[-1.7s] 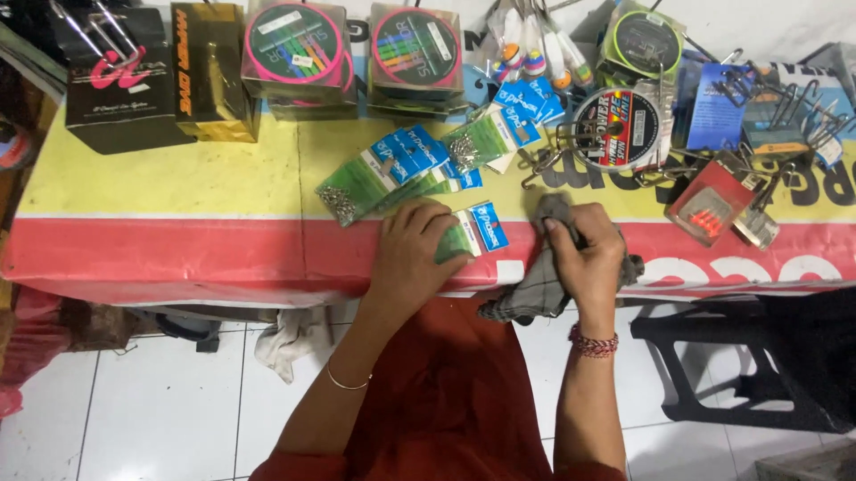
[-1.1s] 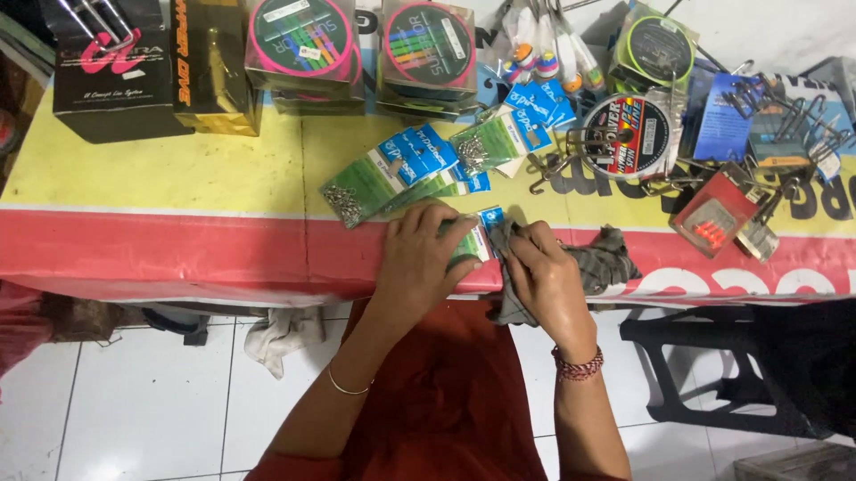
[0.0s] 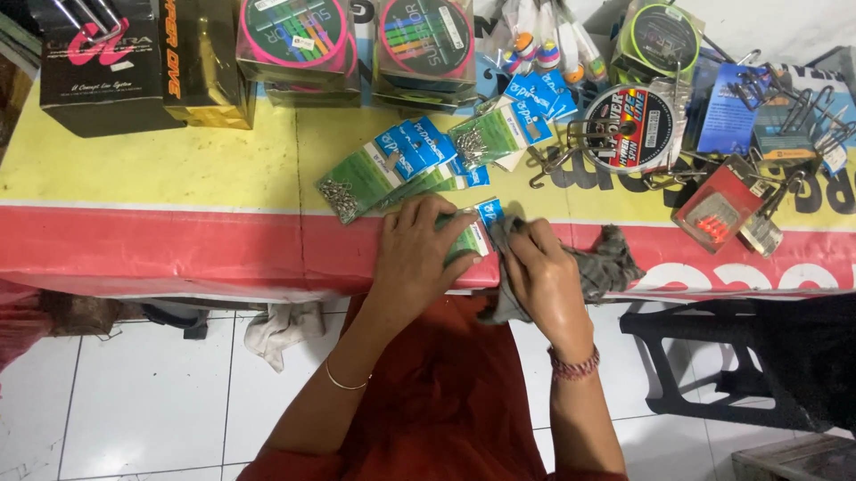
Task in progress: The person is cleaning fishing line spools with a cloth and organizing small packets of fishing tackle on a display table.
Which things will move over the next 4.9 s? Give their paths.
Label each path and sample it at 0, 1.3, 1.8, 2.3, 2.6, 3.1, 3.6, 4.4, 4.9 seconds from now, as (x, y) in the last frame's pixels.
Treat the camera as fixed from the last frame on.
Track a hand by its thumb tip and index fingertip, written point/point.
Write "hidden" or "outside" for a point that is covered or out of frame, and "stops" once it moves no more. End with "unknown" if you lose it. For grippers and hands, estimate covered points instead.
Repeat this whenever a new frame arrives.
grey checked cloth: (568, 267) (540, 274) (536, 273) (536, 272) (538, 273) (534, 271) (536, 274) (547, 270) (544, 270)
green and blue swivel packet: (457, 232) (465, 236) (465, 236) (465, 236) (465, 236) (465, 236) (465, 236) (476, 240) (478, 243)
right hand: (508, 244)/(505, 250) (545, 225)/(544, 236) (546, 226)/(547, 239) (547, 226)/(552, 241) (546, 227)/(552, 240) (544, 225)/(549, 241) (548, 231)/(551, 239) (496, 212)/(498, 214) (497, 222)/(496, 222)

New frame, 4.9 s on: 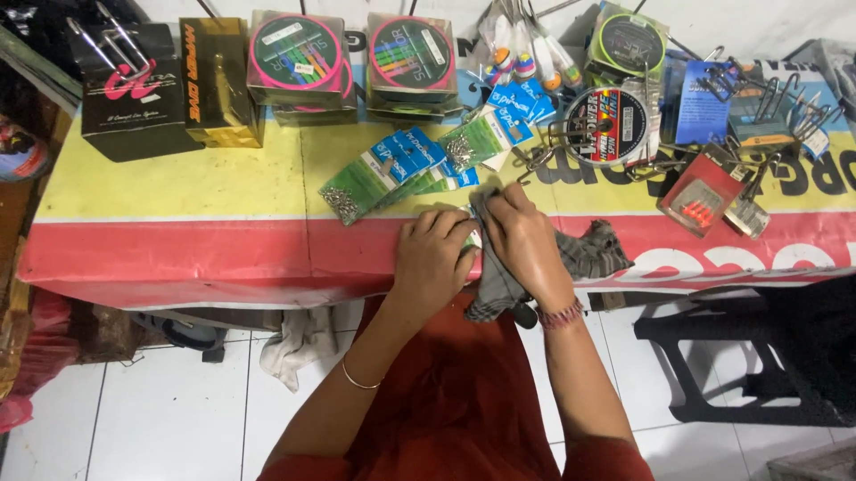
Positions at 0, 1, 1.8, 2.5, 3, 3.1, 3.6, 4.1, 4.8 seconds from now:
grey checked cloth: (535, 261) (536, 268) (466, 271) (498, 265) (508, 273) (516, 274) (534, 284) (535, 288) (468, 280)
left hand: (476, 252)/(474, 228) (436, 216)/(438, 214) (444, 228)/(443, 208) (462, 247)/(464, 229) (460, 242)/(464, 227) (453, 240)/(464, 225) (451, 241)/(464, 232) (464, 250)/(461, 233) (446, 257)/(437, 231)
right hand: (487, 219)/(487, 219) (539, 219)/(544, 226) (468, 256)/(464, 256) (512, 248)/(504, 241) (526, 250)/(519, 246) (537, 250)/(529, 247) (562, 263)/(552, 262) (564, 264)/(562, 263) (474, 237)/(467, 240)

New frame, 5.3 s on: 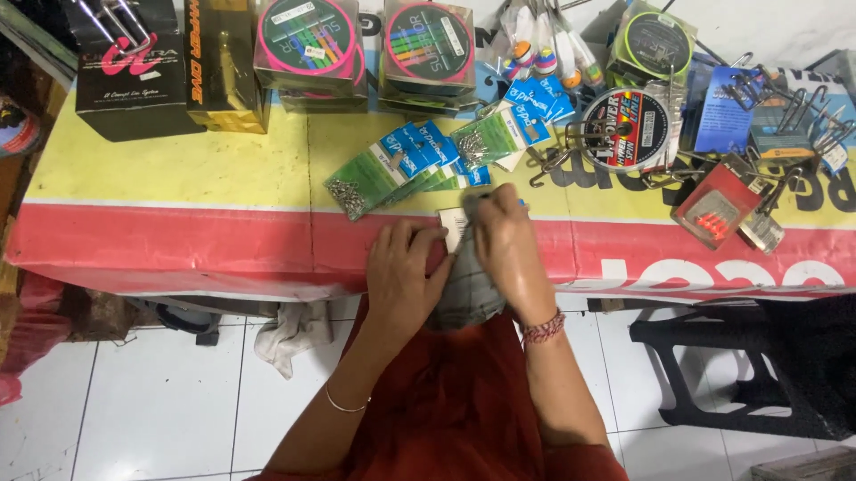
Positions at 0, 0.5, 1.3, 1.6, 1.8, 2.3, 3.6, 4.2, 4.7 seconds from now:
grey checked cloth: (468, 274) (459, 280) (511, 282) (486, 283) (505, 290) (499, 309) (476, 256) (665, 297) (576, 248)
green and blue swivel packet: (468, 227) (482, 224) (480, 228) (484, 225) (480, 229) (482, 226) (484, 234) (494, 208) (509, 152)
left hand: (447, 255)/(442, 236) (445, 257)/(435, 224) (458, 258)/(459, 230) (455, 258)/(457, 232) (459, 257)/(459, 232) (458, 262)/(452, 236) (463, 270)/(460, 232) (460, 217)/(466, 214) (414, 170)/(378, 124)
right hand: (469, 219)/(466, 228) (463, 254)/(457, 259) (530, 230)/(527, 233) (484, 253)/(474, 253) (520, 222)/(515, 221) (507, 263)/(504, 271) (484, 265)/(473, 261) (709, 269)/(706, 263) (550, 220)/(555, 204)

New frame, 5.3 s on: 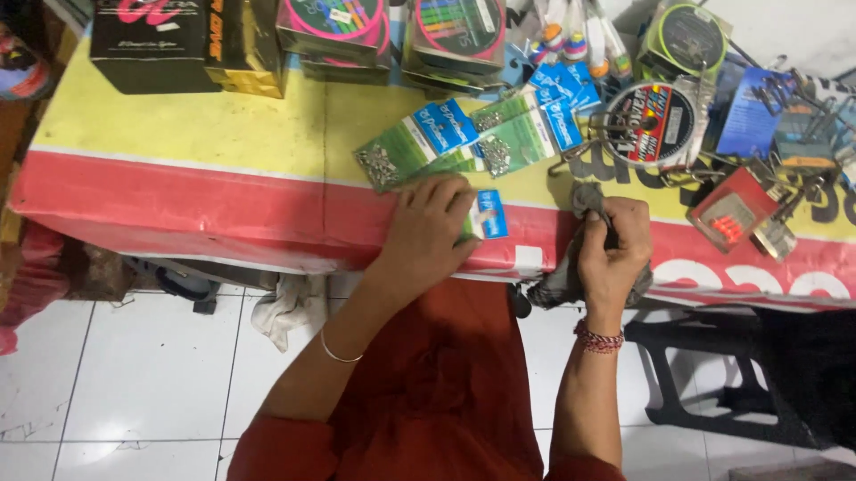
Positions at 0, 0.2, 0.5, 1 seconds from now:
grey checked cloth: (578, 257) (560, 255) (563, 252) (555, 255)
right hand: (592, 216)/(589, 209) (555, 217)/(552, 209) (497, 223)/(489, 218) (506, 220)/(497, 215)

